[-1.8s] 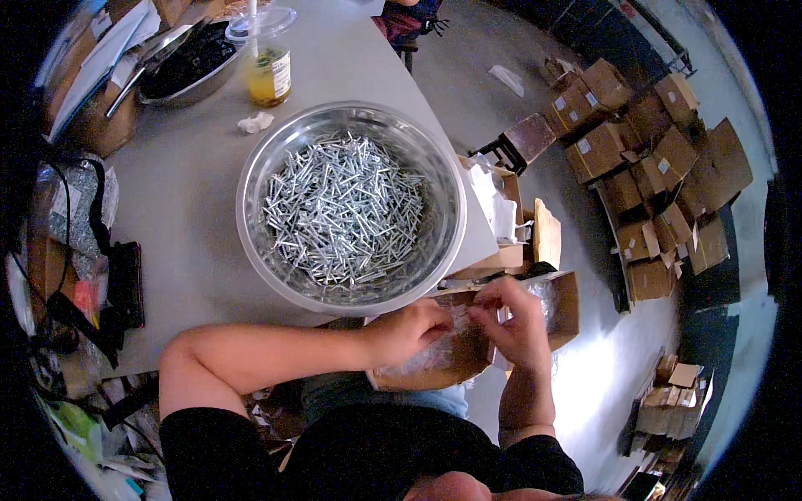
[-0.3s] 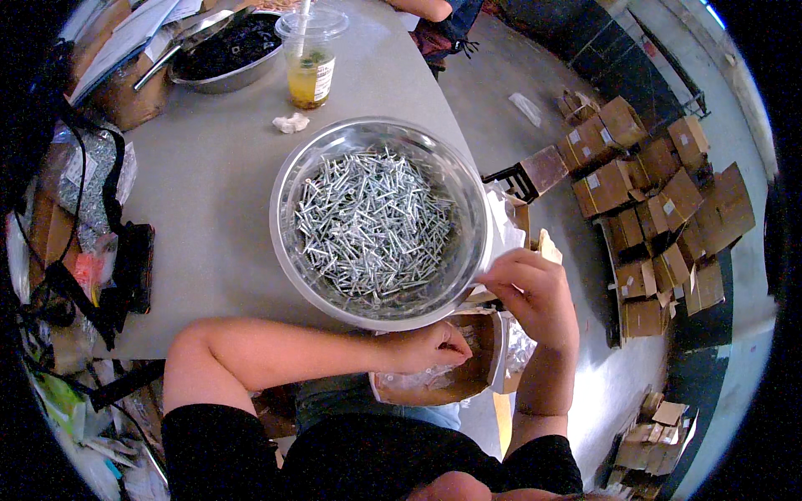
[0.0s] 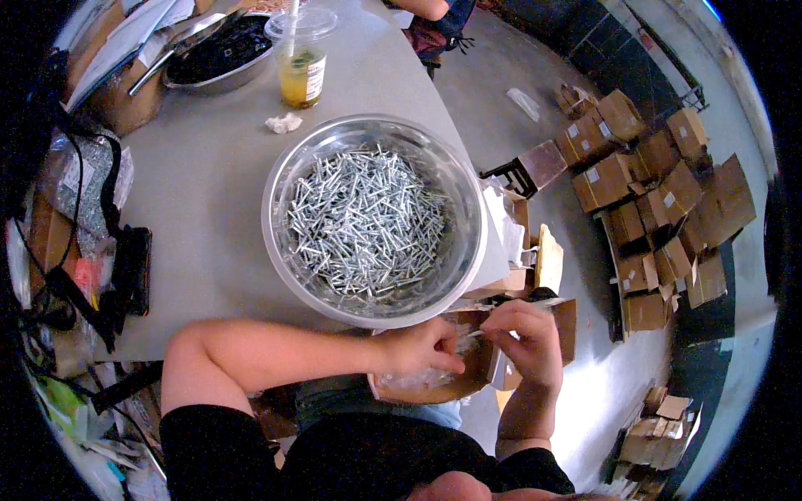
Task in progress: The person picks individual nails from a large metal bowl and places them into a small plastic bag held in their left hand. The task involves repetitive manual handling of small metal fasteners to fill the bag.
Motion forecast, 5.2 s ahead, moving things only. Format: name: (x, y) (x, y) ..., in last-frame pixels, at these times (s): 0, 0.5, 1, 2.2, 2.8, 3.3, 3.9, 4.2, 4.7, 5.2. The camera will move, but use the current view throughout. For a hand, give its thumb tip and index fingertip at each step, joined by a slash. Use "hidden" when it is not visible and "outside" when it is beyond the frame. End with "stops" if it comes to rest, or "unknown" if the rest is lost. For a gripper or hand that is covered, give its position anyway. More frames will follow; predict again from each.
small clear plastic bag: (459, 351) (445, 360) (444, 361) hidden hidden hidden hidden hidden hidden hidden
pinch of silver nails: (472, 334) (458, 358) (450, 359) hidden hidden hidden hidden hidden hidden hidden
pinch of silver nails: hidden hidden hidden hidden hidden hidden hidden hidden (427, 303) (453, 308)
left hand: (452, 368)/(443, 360) (450, 374)/(451, 355) (460, 388)/(457, 361) (456, 351)/(454, 342) (453, 347)/(457, 334) (451, 358)/(447, 345) (450, 348)/(456, 333) (463, 364)/(460, 347) (462, 369)/(454, 365) (462, 356)/(456, 350)
right hand: (490, 334)/(488, 326) (472, 366)/(469, 358) (463, 373)/(463, 357) (493, 350)/(491, 347) (431, 367)/(430, 352) (463, 349)/(463, 345) (395, 323)/(412, 288) (414, 336)/(423, 290) (448, 313)/(437, 301) (483, 323)/(474, 310)

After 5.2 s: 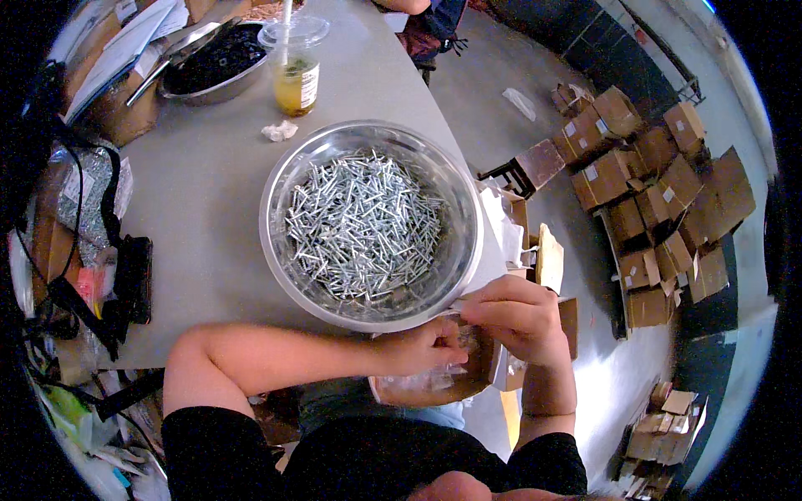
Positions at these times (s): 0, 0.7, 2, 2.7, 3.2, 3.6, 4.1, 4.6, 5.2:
pinch of silver nails: (450, 311) (466, 356) (453, 357) hidden hidden hidden hidden hidden hidden
left hand: (462, 358)/(456, 352) (456, 380)/(436, 360) (462, 360)/(464, 340) (445, 355)/(444, 347) (444, 348)/(449, 337) (446, 355)/(448, 341) (434, 357)/(433, 354) (461, 359)/(455, 350) (456, 368)/(449, 360)
right hand: (481, 324)/(470, 312) (466, 361)/(473, 349) (472, 361)/(482, 355) (493, 354)/(493, 350) (431, 351)/(441, 340) (448, 355)/(456, 345) (474, 336)/(477, 321) (388, 261)/(369, 223) (397, 253)/(393, 238)

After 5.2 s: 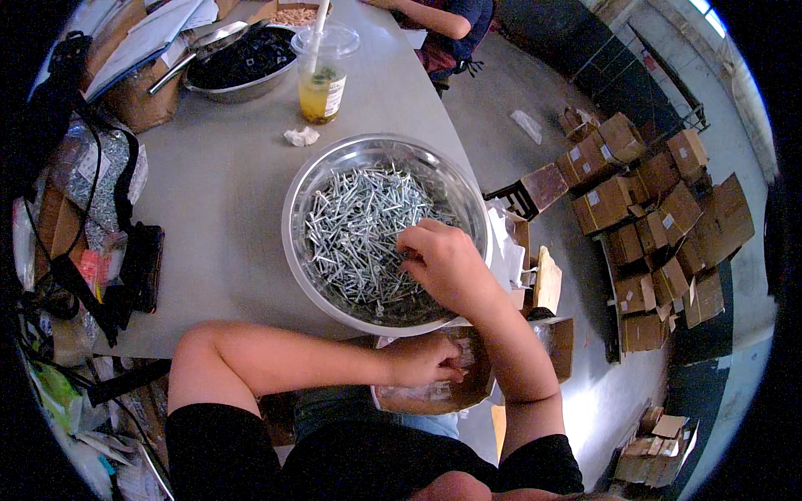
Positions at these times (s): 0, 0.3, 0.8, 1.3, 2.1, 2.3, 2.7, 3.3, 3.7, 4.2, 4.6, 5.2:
small clear plastic bag: (452, 368) (456, 358) (456, 349) (454, 348) (455, 344) (455, 348) (451, 360) (460, 365) (531, 363) hidden hidden hidden
pinch of silver nails: hidden (409, 255) (414, 257) (417, 253) (464, 306) (456, 342) (451, 360) hidden hidden hidden hidden hidden
left hand: (457, 379)/(449, 371) (465, 377)/(462, 361) (467, 371)/(456, 351) (464, 364)/(464, 340) (474, 363)/(463, 343) (478, 364)/(481, 332) (461, 389)/(463, 359) (458, 363)/(453, 358) (460, 363)/(454, 352) (452, 365)/(451, 353) (442, 363)/(446, 351) (444, 359)/(447, 349)
right hand: (409, 263)/(407, 249) (418, 258)/(413, 245) (417, 269)/(418, 247) (423, 271)/(416, 245) (464, 290)/(472, 280) (466, 340)/(472, 329) (464, 365)/(465, 355) (461, 370)/(471, 366) (539, 358)/(545, 361) (444, 370)/(443, 358) (450, 371)/(452, 359) (435, 363)/(430, 346)

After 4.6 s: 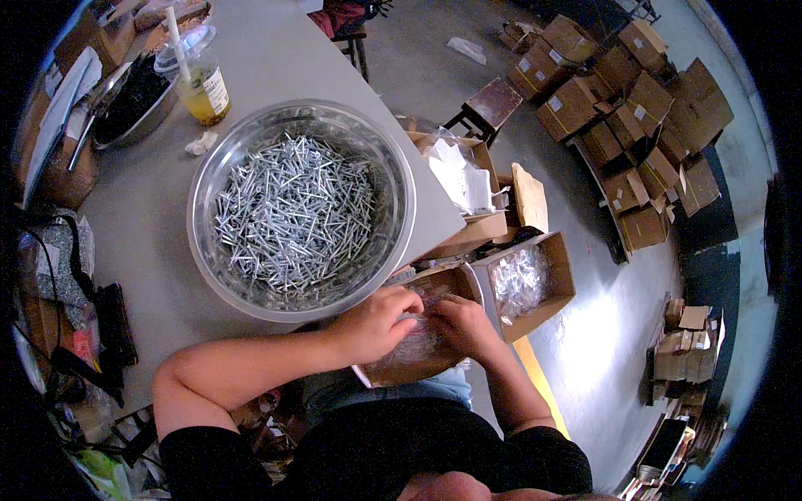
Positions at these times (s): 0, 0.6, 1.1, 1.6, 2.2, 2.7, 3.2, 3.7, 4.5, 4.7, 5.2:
small clear plastic bag: hidden hidden (419, 310) (438, 309) (432, 315) (439, 310) (439, 326) (431, 319) (417, 335) (415, 335) (411, 336)
pinch of silver nails: hidden hidden hidden hidden hidden (324, 219) (393, 222) (447, 307) (416, 334) (411, 337) (410, 338)
left hand: (413, 324)/(414, 310) (415, 319)/(415, 307) (418, 316)/(416, 301) (431, 312)/(430, 305) (438, 314)/(439, 307) (449, 313)/(448, 308) (445, 316)/(436, 319) (436, 330)/(436, 323) (434, 358)/(426, 332) (438, 362)/(432, 335) (435, 373)/(415, 340)
right hand: (435, 325)/(434, 312) (420, 319)/(410, 303) (430, 317)/(427, 314) (452, 309)/(457, 302) (322, 244)/(267, 226) (338, 216)/(334, 210) (409, 228)/(408, 218) (461, 314)/(463, 306) (442, 347)/(427, 336) (434, 351)/(423, 334) (426, 357)/(417, 334)

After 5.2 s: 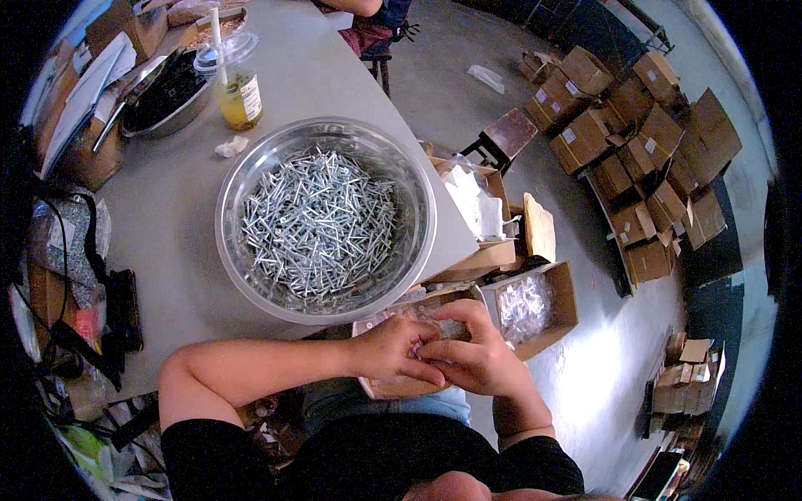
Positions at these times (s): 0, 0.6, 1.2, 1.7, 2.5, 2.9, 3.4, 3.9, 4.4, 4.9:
small clear plastic bag: hidden hidden hidden (431, 336) (436, 358) (440, 351) (434, 333) (430, 349) (428, 341) (436, 337)
pinch of silver nails: hidden hidden hidden hidden hidden (340, 256) (431, 314) (429, 348) hidden hidden
left hand: (440, 386)/(423, 355) (431, 335)/(429, 327) (428, 335)/(428, 323) (428, 345)/(432, 326) (446, 354)/(434, 350) (450, 350)/(438, 344) (450, 354)/(440, 345) (444, 374)/(435, 347) (451, 355)/(447, 331) (435, 333)/(432, 329)
right hand: (433, 370)/(427, 346) (444, 341)/(449, 333) (495, 326)/(503, 310) (442, 341)/(452, 324) (334, 269)/(314, 251) (348, 263)/(345, 250) (444, 313)/(451, 311) (444, 357)/(444, 346) (440, 352)/(442, 337) (444, 336)/(450, 328)

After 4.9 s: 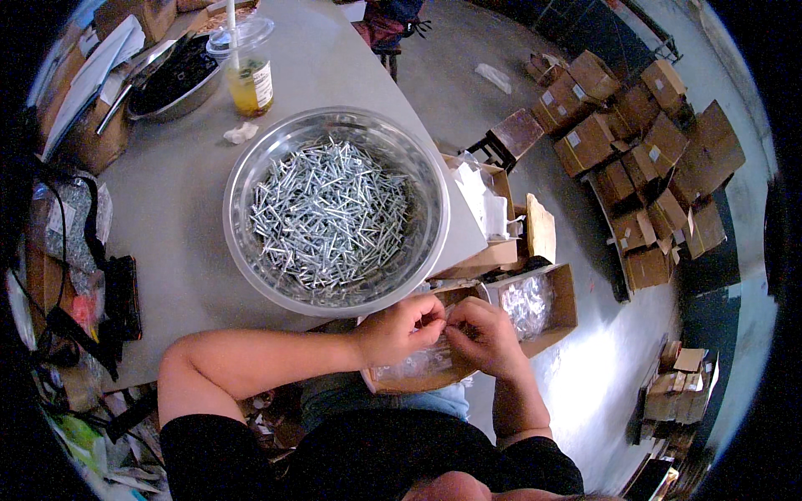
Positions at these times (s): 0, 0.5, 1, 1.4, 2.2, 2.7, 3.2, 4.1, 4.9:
small clear plastic bag: (441, 333) (444, 344) (520, 323) hidden hidden hidden hidden hidden hidden
pinch of silver nails: hidden hidden hidden hidden hidden hidden hidden (465, 319) (454, 336)
left hand: (440, 328)/(438, 325) (442, 337)/(438, 329) (438, 319)/(435, 318) (441, 327)/(437, 321) (424, 340)/(422, 333) (437, 333)/(441, 329) (439, 346)/(432, 339) (446, 335)/(447, 327) (445, 356)/(432, 344)
right hand: (449, 332)/(455, 324) (451, 343)/(458, 338) (520, 322)/(531, 322) (431, 343)/(429, 335) (444, 342)/(449, 328) (372, 271)/(356, 251) (348, 253)/(345, 246) (471, 322)/(472, 314) (466, 338)/(463, 328)

